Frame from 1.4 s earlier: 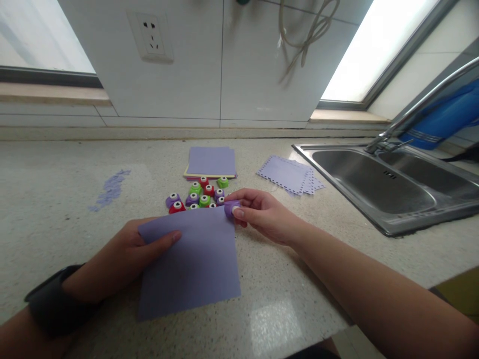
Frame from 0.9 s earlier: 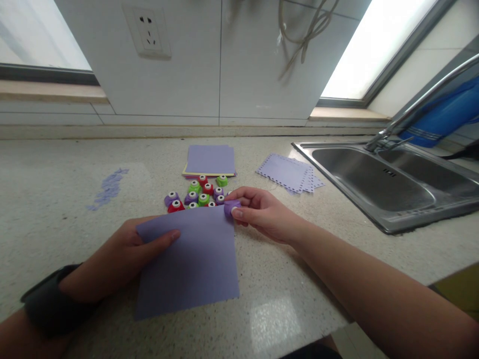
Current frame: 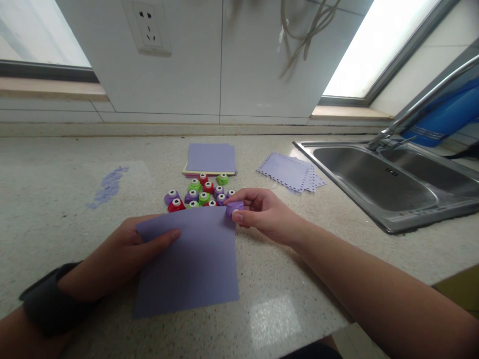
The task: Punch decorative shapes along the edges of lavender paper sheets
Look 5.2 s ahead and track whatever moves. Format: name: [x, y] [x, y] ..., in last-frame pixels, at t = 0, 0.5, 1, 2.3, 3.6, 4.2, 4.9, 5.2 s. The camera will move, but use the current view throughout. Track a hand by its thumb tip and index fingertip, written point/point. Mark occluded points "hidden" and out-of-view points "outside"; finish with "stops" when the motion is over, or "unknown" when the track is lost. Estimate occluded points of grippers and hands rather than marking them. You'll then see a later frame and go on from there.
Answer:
purple craft punch: [234, 210] [235, 212] [235, 212] [235, 212] [244, 201] [254, 175] [249, 184] [246, 185]
left hand: [183, 233]/[188, 228] [183, 232]/[188, 230] [182, 235]/[184, 238] [183, 234]/[184, 239] [183, 233]/[181, 241] [185, 232]/[181, 237] stops
right hand: [228, 220]/[226, 205] [228, 225]/[227, 207] [227, 222]/[228, 208] [226, 218]/[228, 208] [239, 201]/[236, 196] [250, 173]/[249, 173] [243, 180]/[243, 188] [248, 177]/[244, 182]

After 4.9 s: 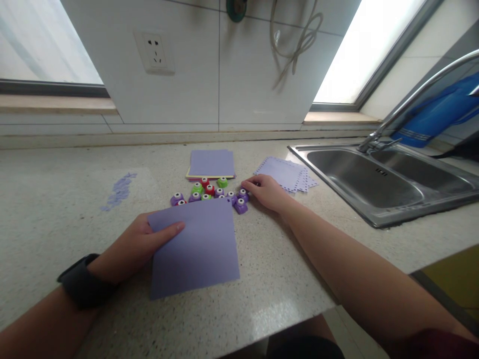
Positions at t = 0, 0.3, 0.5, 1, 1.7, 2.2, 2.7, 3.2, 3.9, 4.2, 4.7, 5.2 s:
lavender paper sheet: [195, 245] [194, 246] [195, 246] [194, 244] [178, 219] [182, 225] [183, 227] [186, 227] [188, 227] [190, 232] [193, 236] [193, 235]
purple craft punch: [246, 186] [244, 187] [244, 187] [246, 187] [238, 231] [237, 244] stops
purple craft punch: [243, 195] [243, 195] [243, 195] [243, 195] [243, 195] [243, 195] [243, 195] [243, 195] [241, 190] [247, 175] [233, 181] [233, 186]
left hand: [188, 222]/[185, 233] [189, 223]/[186, 231] [189, 223]/[186, 231] [189, 222]/[189, 227] [167, 201]/[163, 192] [170, 204]/[172, 200] [173, 206]/[176, 202] [176, 208]/[176, 201] [177, 210]/[177, 202] [179, 212]/[181, 207] [183, 217]/[181, 221] [183, 217]/[181, 220]
right hand: [241, 183]/[241, 190] [245, 180]/[242, 184] [247, 183]/[244, 180] [244, 186]/[245, 187] [240, 243]/[237, 232] [253, 183]/[252, 183] [250, 194]/[243, 192] [246, 195]/[242, 190] [239, 194]/[240, 191] [243, 181]/[247, 175] [239, 185]/[240, 177] [240, 185]/[233, 181]

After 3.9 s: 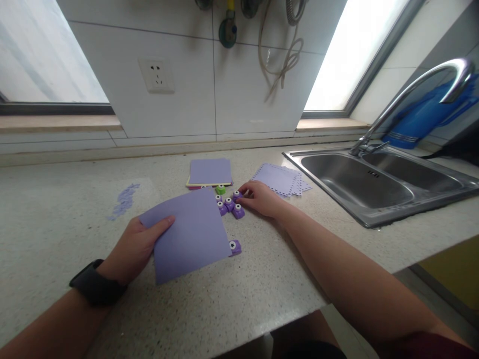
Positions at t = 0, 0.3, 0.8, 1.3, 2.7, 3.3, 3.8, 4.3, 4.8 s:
lavender paper sheet: [189, 232] [191, 238] [193, 241] [194, 240] [193, 243] [194, 245] stops
purple craft punch: [237, 196] [242, 182] [227, 188] [226, 193] [221, 206] [219, 209] [219, 210] stops
left hand: [179, 217]/[178, 210] [181, 219]/[182, 215] [184, 224]/[182, 228] [184, 223]/[182, 227] [184, 224]/[185, 225] [186, 226]/[187, 226] stops
right hand: [236, 200]/[238, 197] [239, 187]/[243, 182] [234, 192]/[235, 185] [235, 192]/[229, 188] [223, 212]/[223, 198] [221, 218]/[220, 205] [221, 222]/[220, 205] [220, 220]/[221, 209] [221, 222]/[227, 211]

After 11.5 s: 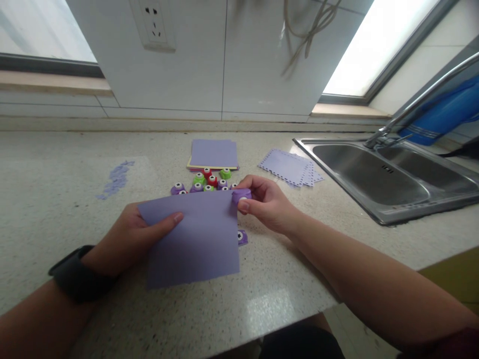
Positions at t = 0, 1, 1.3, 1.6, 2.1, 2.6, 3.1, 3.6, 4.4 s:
lavender paper sheet: [192, 237] [159, 194] [152, 189] [158, 192] [165, 194] [177, 202] [183, 214] [185, 216] [171, 185]
purple craft punch: [241, 197] [254, 197] [243, 219] [234, 231] stops
red craft punch: hidden [216, 200] [216, 200] [216, 200] [218, 197] [232, 177] [255, 160] [257, 160] [267, 157]
left hand: [185, 216]/[183, 217] [153, 182]/[147, 172] [146, 177]/[145, 170] [150, 183]/[145, 173] [154, 184]/[150, 175] [160, 187]/[159, 180] [172, 193]/[171, 187] [172, 196]/[172, 189] [164, 190]/[160, 172]
right hand: [235, 208]/[238, 195] [248, 201]/[246, 202] [240, 221]/[250, 223] [230, 234]/[239, 232] [216, 202]/[214, 187] [228, 184]/[234, 176] [254, 166]/[262, 161] [259, 161]/[255, 151] [267, 155]/[266, 156]

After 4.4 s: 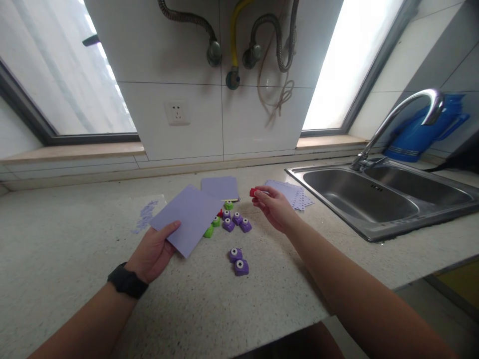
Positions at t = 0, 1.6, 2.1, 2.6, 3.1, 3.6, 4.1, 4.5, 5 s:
lavender paper sheet: [187, 218] [203, 236] [203, 237] [202, 238] [201, 239] [206, 253] stops
red craft punch: [255, 192] [238, 217] [237, 218] [234, 216] [240, 215] [238, 219] stops
left hand: [183, 222]/[179, 209] [191, 230]/[193, 227] unknown
right hand: [255, 191]/[256, 190] [235, 231]/[238, 212] [234, 230]/[237, 213] [233, 229]/[232, 208] [237, 223]/[237, 208] [236, 224]/[234, 216] [235, 224]/[233, 214] [234, 226]/[233, 217] [233, 228]/[233, 217]

